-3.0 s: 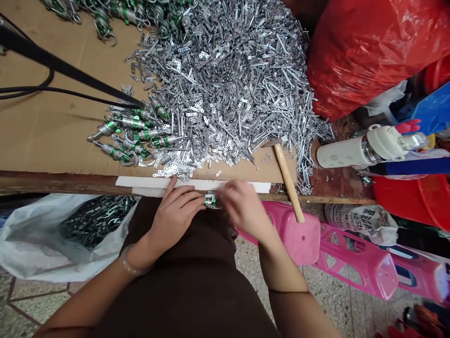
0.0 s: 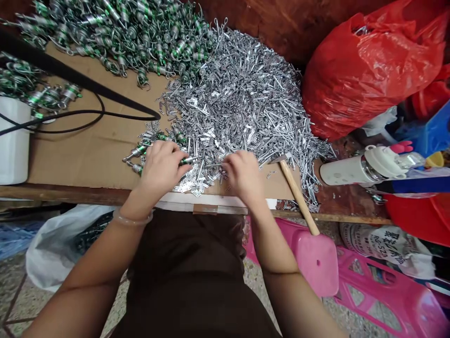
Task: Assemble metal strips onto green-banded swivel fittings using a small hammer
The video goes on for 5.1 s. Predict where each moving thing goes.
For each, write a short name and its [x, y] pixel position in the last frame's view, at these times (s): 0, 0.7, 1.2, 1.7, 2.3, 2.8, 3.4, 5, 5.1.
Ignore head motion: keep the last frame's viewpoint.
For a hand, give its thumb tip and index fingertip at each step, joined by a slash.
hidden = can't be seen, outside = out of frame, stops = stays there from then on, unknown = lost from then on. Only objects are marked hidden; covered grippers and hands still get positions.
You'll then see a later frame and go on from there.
small wooden-handled hammer: [297, 192] [297, 192] [297, 192] [297, 192] [297, 192] [297, 192] [297, 192] [271, 206] [267, 217]
green-banded swivel fitting: [181, 161] [188, 205] [199, 210] [217, 224] [219, 221] [215, 218] stops
left hand: [191, 161]/[186, 156] [195, 206]/[196, 201] [199, 217]/[203, 214] [215, 226]/[222, 222] [215, 223]/[217, 221] [210, 219]/[219, 213] [212, 217]/[217, 214] [213, 216]/[213, 216] [213, 216]/[213, 216]

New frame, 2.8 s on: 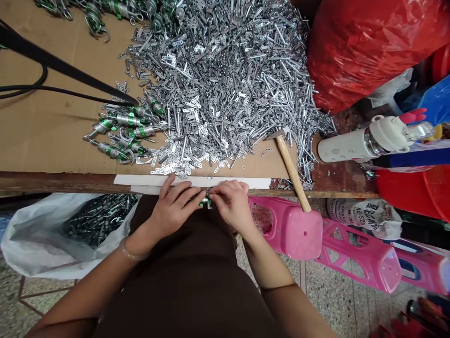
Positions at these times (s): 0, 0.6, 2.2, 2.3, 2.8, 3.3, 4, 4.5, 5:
small wooden-handled hammer: [291, 169] [291, 169] [263, 187] [258, 199] [252, 209] [282, 174] stops
right hand: [212, 195]/[210, 197] [230, 173]/[228, 170] [255, 189]/[248, 182] [251, 195]/[244, 186] [241, 203]/[235, 190] unknown

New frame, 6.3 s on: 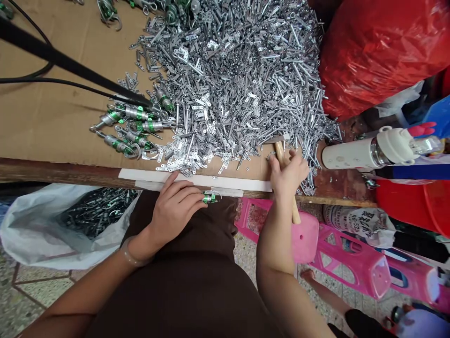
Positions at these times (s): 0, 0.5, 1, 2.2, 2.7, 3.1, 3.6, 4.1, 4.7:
small wooden-handled hammer: [286, 177] [254, 217] hidden [291, 174] stops
green-banded swivel fitting: [207, 198] [207, 198] [207, 198] [207, 205] [209, 203] [208, 205] [207, 208] [208, 199] [207, 195]
left hand: [205, 200]/[203, 199] [205, 200]/[203, 199] [206, 199]/[204, 199] [204, 208]/[212, 201] [205, 204]/[206, 203] [205, 202]/[206, 202] [205, 209]/[209, 202] [204, 200]/[209, 191] [202, 199]/[210, 197]
right hand: [271, 156]/[278, 152] [239, 211]/[230, 195] unknown

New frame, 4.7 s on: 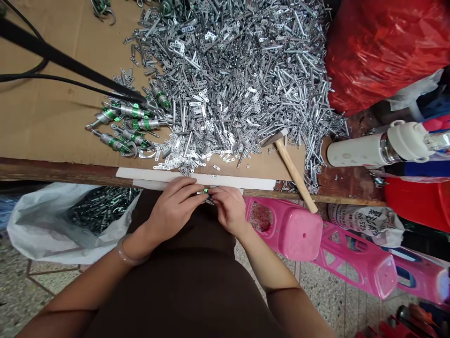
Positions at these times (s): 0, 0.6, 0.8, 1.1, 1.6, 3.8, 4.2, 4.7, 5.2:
green-banded swivel fitting: hidden hidden hidden hidden hidden [174, 189] [206, 207] [207, 205] [205, 208]
left hand: [200, 198]/[208, 196] [201, 198]/[208, 199] [200, 199]/[208, 199] [199, 199]/[208, 199] [199, 197]/[208, 200] [166, 200]/[173, 191] [200, 210]/[212, 208] [203, 206]/[206, 204] [201, 206]/[204, 208]
right hand: [216, 199]/[208, 200] [235, 190]/[228, 185] [225, 192]/[218, 191] [211, 190]/[210, 190] [275, 152]/[282, 147] [231, 160]/[228, 161] [216, 219]/[209, 224] [219, 206]/[218, 206] [224, 206]/[212, 199]

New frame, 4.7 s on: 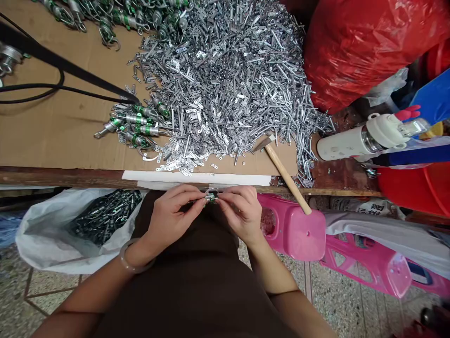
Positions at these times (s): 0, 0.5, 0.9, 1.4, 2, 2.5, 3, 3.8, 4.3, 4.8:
small wooden-handled hammer: [285, 174] [285, 174] [285, 174] [285, 174] [285, 174] [285, 174] [285, 174] [285, 174] [284, 173] [246, 207]
left hand: [204, 200]/[207, 198] [202, 200]/[205, 202] [203, 198]/[204, 198] [203, 200]/[205, 202] [204, 201]/[208, 197] [202, 195]/[207, 187] [200, 196]/[206, 195] stops
right hand: [219, 198]/[218, 198] [223, 198]/[212, 193] [214, 201]/[210, 200] [215, 202]/[208, 196] [214, 197]/[211, 198] [211, 186]/[210, 187] [212, 185]/[209, 186] [213, 184]/[207, 189] [269, 152]/[276, 150] [228, 199]/[221, 191]

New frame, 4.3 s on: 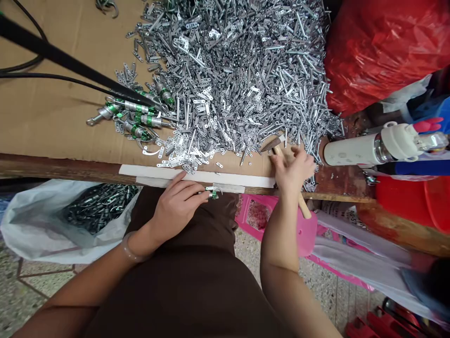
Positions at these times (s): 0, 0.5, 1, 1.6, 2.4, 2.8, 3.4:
small wooden-handled hammer: [289, 177] [251, 213] [278, 177] [289, 177] stops
curved metal strip: hidden hidden hidden hidden hidden [223, 178] [207, 190]
left hand: [203, 196]/[209, 196] [204, 195]/[210, 196] [204, 195]/[209, 196] [204, 200]/[213, 198] [200, 195]/[201, 195] [198, 194]/[199, 194] [198, 198]/[200, 198]
right hand: [276, 153]/[283, 152] [233, 203]/[224, 193] [271, 164]/[269, 154] [255, 157]/[252, 159] unknown

